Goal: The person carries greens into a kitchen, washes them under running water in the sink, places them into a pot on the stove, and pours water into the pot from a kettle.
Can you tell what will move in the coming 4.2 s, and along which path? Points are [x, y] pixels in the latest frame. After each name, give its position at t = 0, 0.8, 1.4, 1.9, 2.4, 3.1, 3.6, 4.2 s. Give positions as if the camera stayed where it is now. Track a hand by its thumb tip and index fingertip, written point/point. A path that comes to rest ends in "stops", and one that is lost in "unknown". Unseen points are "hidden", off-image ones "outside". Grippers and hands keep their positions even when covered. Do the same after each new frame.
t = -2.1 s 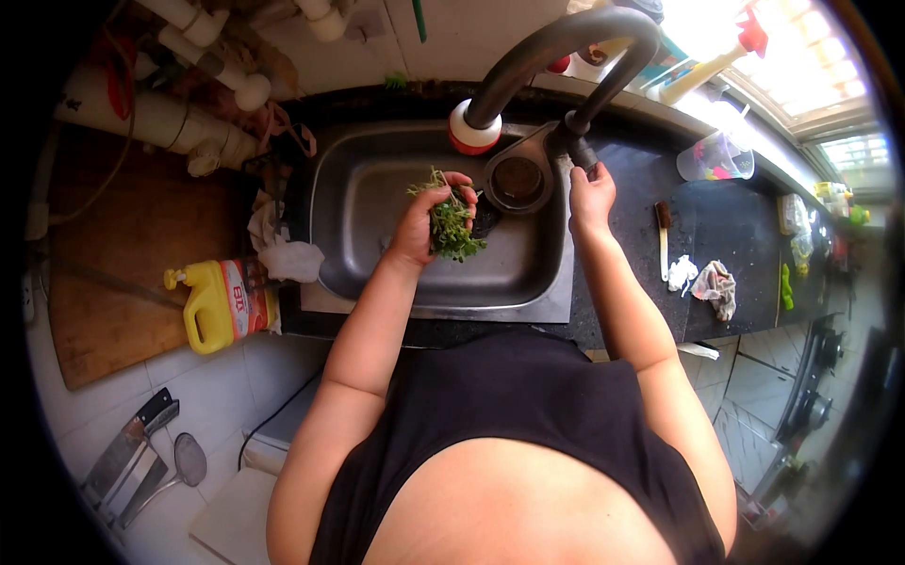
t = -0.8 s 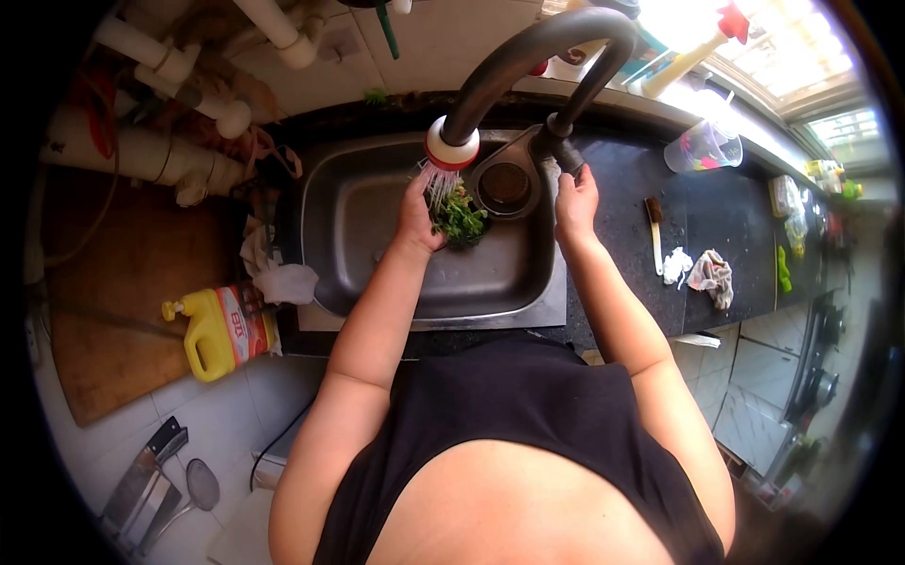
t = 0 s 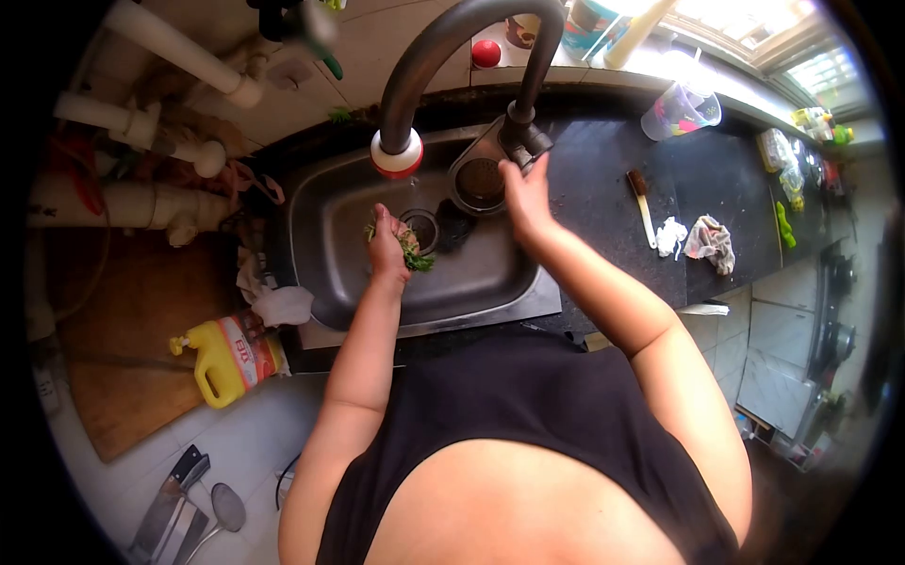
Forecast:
bunch of leafy greens: [407, 246] [420, 248] [389, 268] [401, 289] [591, 275] [741, 235] [785, 221] [814, 211]
crumpled dishcloth: [710, 243] [710, 243] [710, 243] [710, 243] [733, 253] [732, 242] stops
left hand: [377, 203]/[391, 228] [437, 229]/[439, 248] [357, 241]/[378, 240] [383, 249]/[385, 250] [592, 231]/[590, 248] [745, 237]/[742, 236] [716, 224]/[720, 212] [814, 214]/[814, 206]
right hand: [500, 165]/[531, 156] [408, 223]/[405, 233] [398, 250]/[388, 250] [624, 250]/[625, 247] [743, 259]/[752, 252] [771, 286]/[775, 277] [808, 326]/[809, 322] [832, 292]/[831, 290]

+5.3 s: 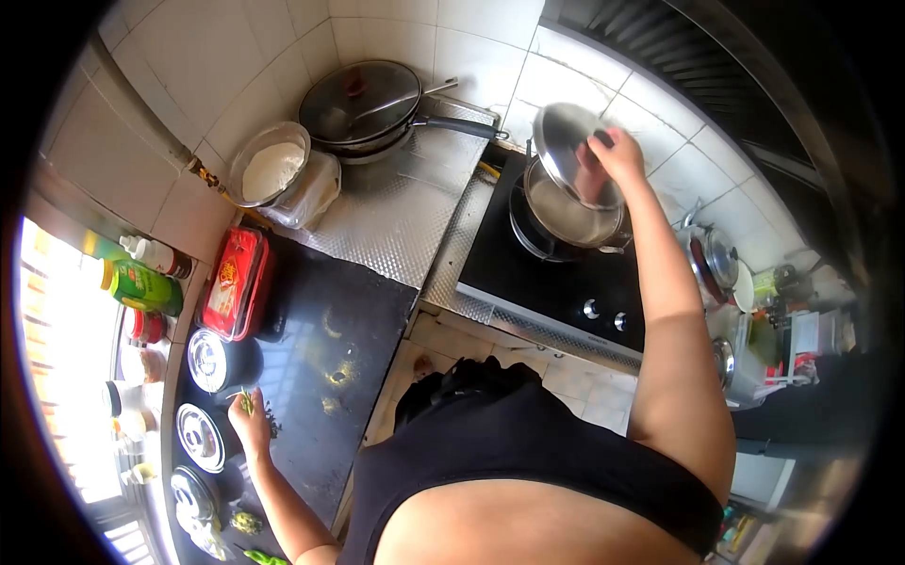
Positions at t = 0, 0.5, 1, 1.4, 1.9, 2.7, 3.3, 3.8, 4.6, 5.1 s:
bunch of leafy greens: [257, 411] [273, 339] [501, 193] [568, 171] [519, 165] [273, 318] outside hidden hidden hidden
steel pot lid with black knob: [575, 153] [373, 306] [353, 308] stops
two-handled steel pot: [571, 205] [571, 205] [571, 205] [571, 205] [569, 200] [393, 344] outside outside hidden hidden
left hand: [255, 390]/[255, 408] [287, 320]/[272, 336] [547, 204]/[520, 188] [618, 183]/[604, 170] [590, 152]/[576, 149] [282, 375]/[272, 375] outside unknown
right hand: [585, 143]/[601, 137] [376, 322]/[364, 289] [445, 329]/[445, 292] [586, 353]/[595, 336] [627, 242]/[615, 251] [503, 374]/[482, 373] outside outside unknown

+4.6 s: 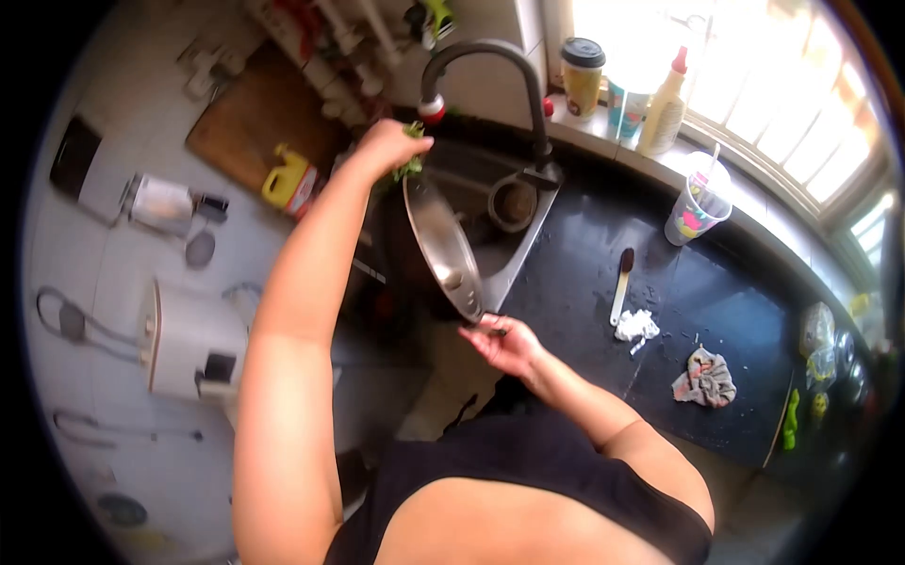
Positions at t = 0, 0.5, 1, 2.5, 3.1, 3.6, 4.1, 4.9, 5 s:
bunch of leafy greens: [410, 151] [364, 158] [523, 261] hidden hidden hidden hidden hidden hidden
two-handled steel pot: [437, 249] [391, 231] [506, 292] hidden hidden hidden hidden hidden hidden
left hand: [429, 145]/[410, 148] [386, 148]/[381, 148] [505, 319]/[529, 296] unknown
right hand: [491, 321]/[484, 320] [431, 290]/[420, 290] [518, 373]/[496, 377] unknown

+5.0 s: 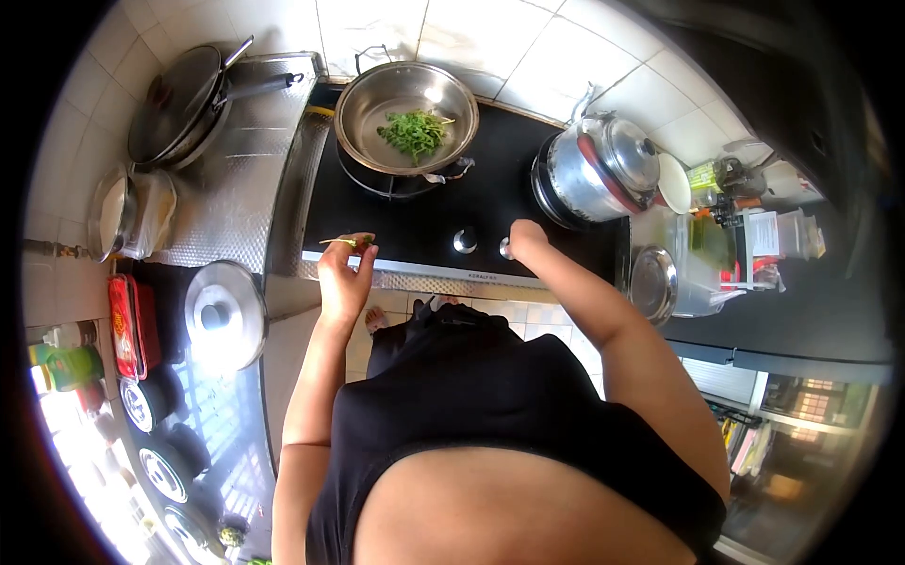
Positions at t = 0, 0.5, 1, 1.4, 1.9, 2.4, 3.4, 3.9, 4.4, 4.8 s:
large metal kettle: [602, 168] [602, 168] [602, 168] [602, 168] [602, 168] [602, 168] [603, 168] [611, 168] [604, 180] [571, 182]
small green stem: [345, 242] [335, 249] [342, 254] [341, 258] [347, 257] [358, 252] [343, 264] [370, 255] [364, 251] [350, 265]
left hand: [372, 249]/[369, 238] [360, 256]/[358, 244] [365, 262]/[364, 253] [363, 265]/[362, 256] [371, 266]/[370, 255] [381, 263]/[381, 252] [358, 260]/[365, 272] [389, 256]/[396, 266] [382, 256]/[387, 266] [368, 266]/[374, 279]
right hand: [509, 247]/[519, 246] [511, 255]/[513, 252] [513, 254]/[514, 251] [512, 252]/[513, 247] [545, 217]/[551, 191] [619, 172]/[646, 159] [596, 182]/[611, 163] [678, 118]/[671, 145] [679, 121]/[670, 142] [634, 90]/[629, 118]

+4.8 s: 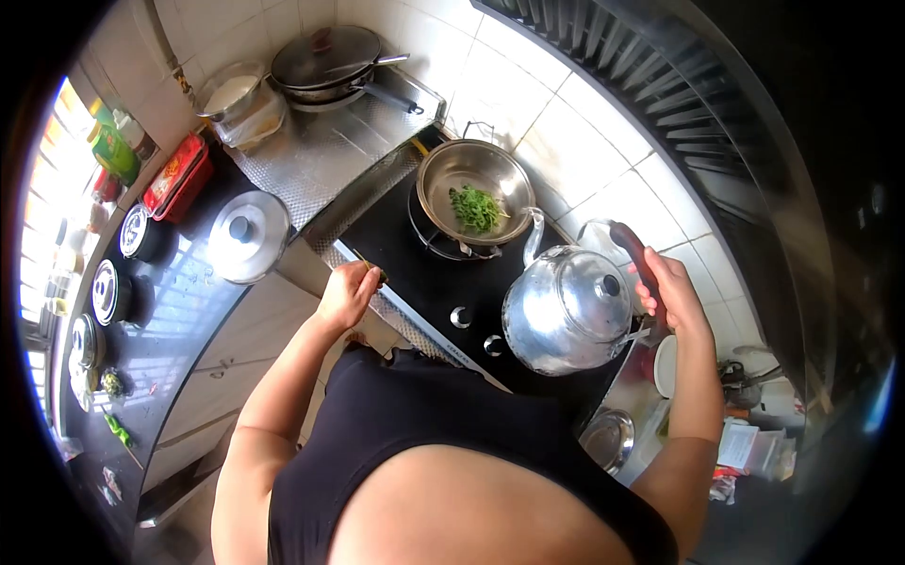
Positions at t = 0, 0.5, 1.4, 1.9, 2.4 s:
large metal kettle: [568, 309] [565, 309] [567, 326] stops
left hand: [376, 270]/[374, 284] [350, 274]/[350, 289] stops
right hand: [649, 247]/[635, 271] [615, 233]/[604, 260] [616, 245]/[609, 276] stops

